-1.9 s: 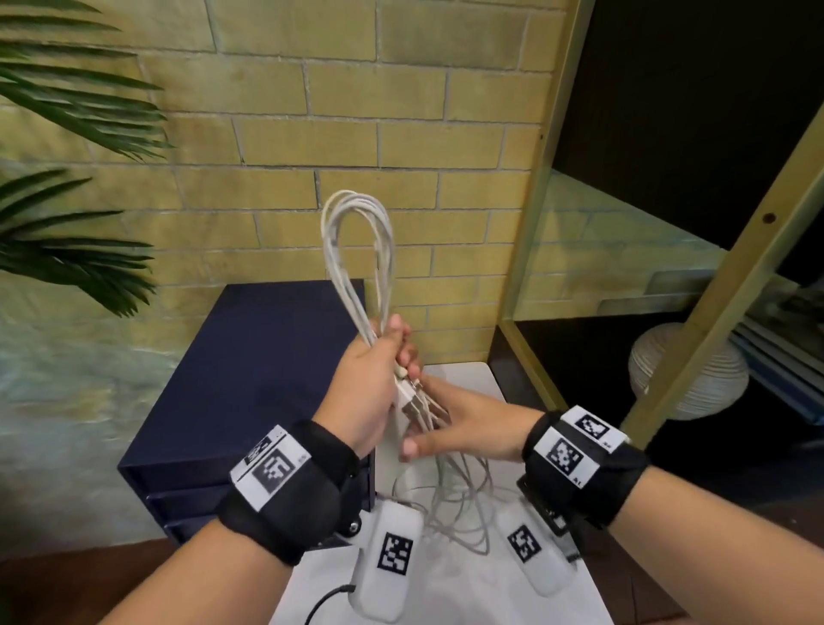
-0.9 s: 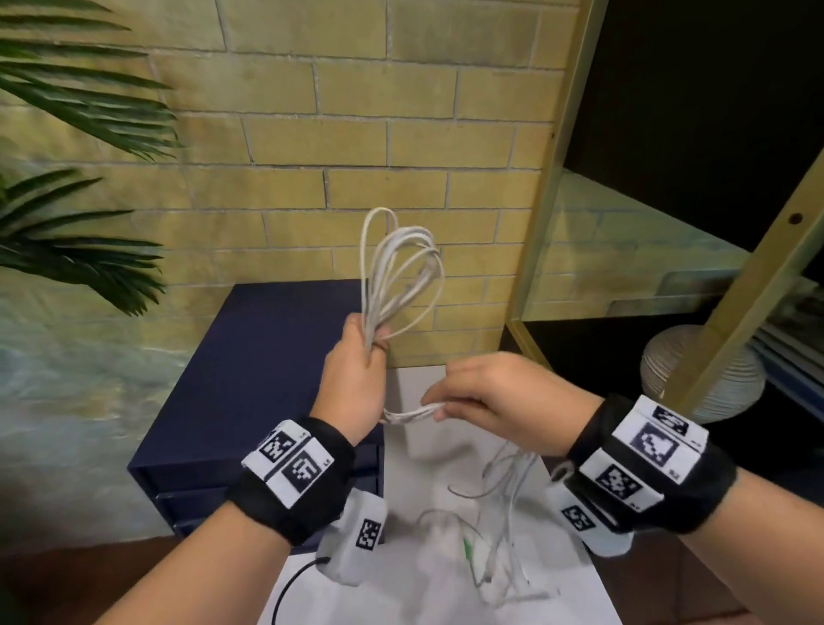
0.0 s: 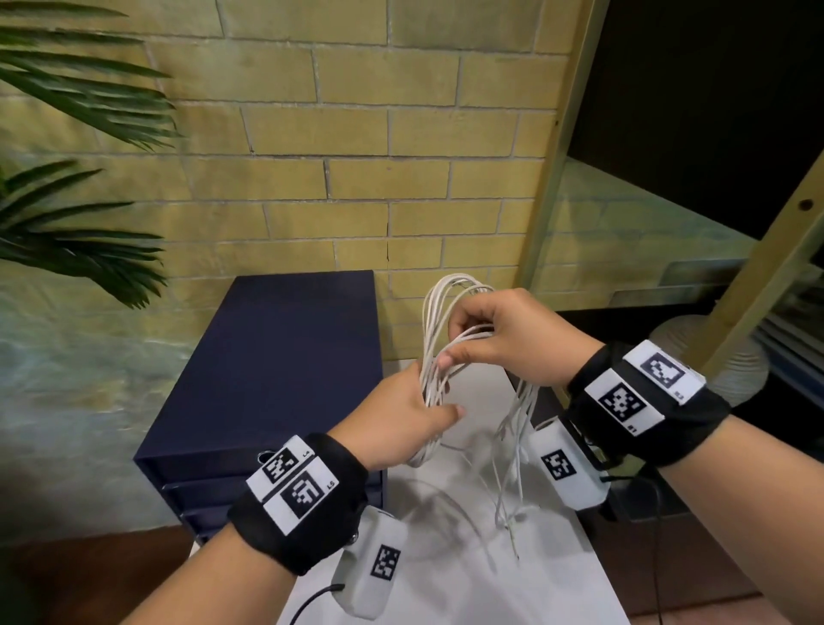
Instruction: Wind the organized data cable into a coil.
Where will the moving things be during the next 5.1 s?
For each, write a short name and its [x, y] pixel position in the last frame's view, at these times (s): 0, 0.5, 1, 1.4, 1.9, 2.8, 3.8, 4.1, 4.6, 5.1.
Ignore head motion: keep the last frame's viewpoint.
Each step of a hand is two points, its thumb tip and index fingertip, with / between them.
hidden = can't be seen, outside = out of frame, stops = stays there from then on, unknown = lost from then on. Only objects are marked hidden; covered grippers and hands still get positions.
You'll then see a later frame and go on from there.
white data cable bundle: [435, 361] [423, 352] [454, 359] [458, 366] [444, 361] [455, 378] [424, 345] [374, 297] [354, 293] [338, 292]
left hand: [464, 402]/[458, 365] [438, 364]/[436, 366] [485, 376]/[473, 377] [514, 405]/[472, 355] [463, 375]/[452, 401] [492, 405]/[465, 410] [457, 354]/[460, 380] [414, 293]/[436, 308] [391, 276]/[400, 312] [373, 274]/[410, 300]
right hand: [435, 363]/[456, 346] [455, 350]/[483, 353] [464, 294]/[496, 270] [468, 267]/[494, 256] [452, 283]/[462, 232] [433, 256]/[469, 268] [445, 254]/[432, 245] [430, 397]/[421, 385] [429, 382]/[424, 392] [470, 377]/[432, 353]

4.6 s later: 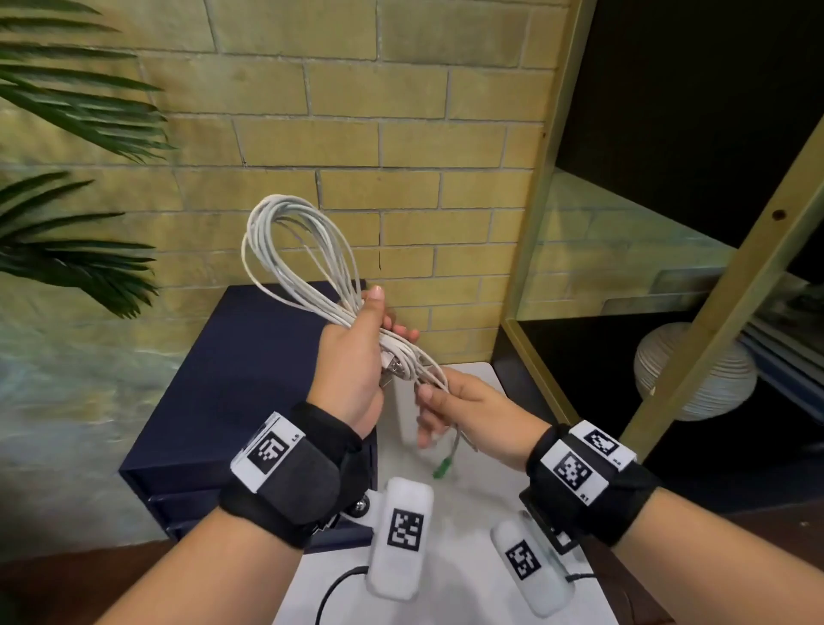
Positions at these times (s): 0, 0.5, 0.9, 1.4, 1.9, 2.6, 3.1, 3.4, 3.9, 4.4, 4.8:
white data cable bundle: [341, 303] [326, 302] [324, 309] [408, 354] [427, 375] [443, 418] [442, 412] [428, 404] [423, 400] [425, 413] [429, 413]
left hand: [377, 285]/[386, 321] [360, 283]/[395, 309] [349, 301]/[361, 331] [444, 364]/[435, 380] [491, 401]/[455, 416] [461, 436]/[445, 456] [453, 432]/[438, 452] [439, 423]/[428, 439] [434, 419]/[419, 444] [450, 425]/[438, 443] [462, 413]/[452, 430]
right hand: [417, 391]/[411, 401] [458, 386]/[421, 362] [412, 429]/[387, 407] [425, 392]/[418, 388] [435, 392]/[442, 375] [434, 370]/[416, 358] [476, 345]/[474, 344] [465, 352]/[461, 341] [481, 354]/[458, 310] [479, 416]/[407, 376] [456, 378]/[439, 370]

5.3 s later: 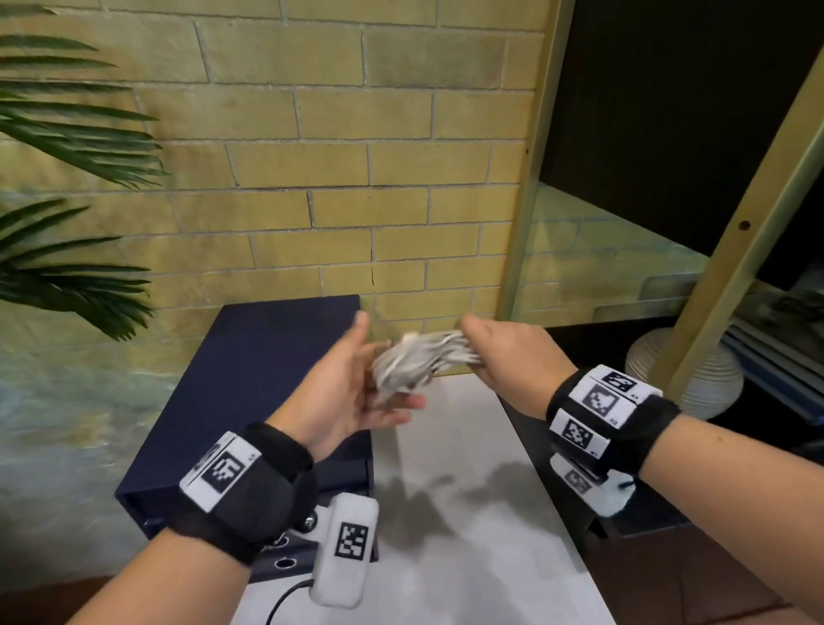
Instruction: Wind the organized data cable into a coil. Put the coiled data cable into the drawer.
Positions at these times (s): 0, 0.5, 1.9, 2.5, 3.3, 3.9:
white data cable bundle: [425, 358] [387, 366] [305, 474] [151, 531] [140, 496] [145, 502]
navy blue drawer with ring pull: [160, 532] [160, 532] [160, 532] [257, 528] [196, 589] outside
left hand: [372, 319]/[421, 348] [412, 332]/[406, 339] [309, 411]/[293, 417] [162, 462]/[149, 470] [163, 433]/[153, 422] [170, 438]/[165, 478]
right hand: [466, 350]/[464, 340] [414, 400]/[403, 361] [395, 588]/[362, 509] [274, 597]/[261, 540] [272, 571]/[274, 549] [101, 584]/[162, 486]

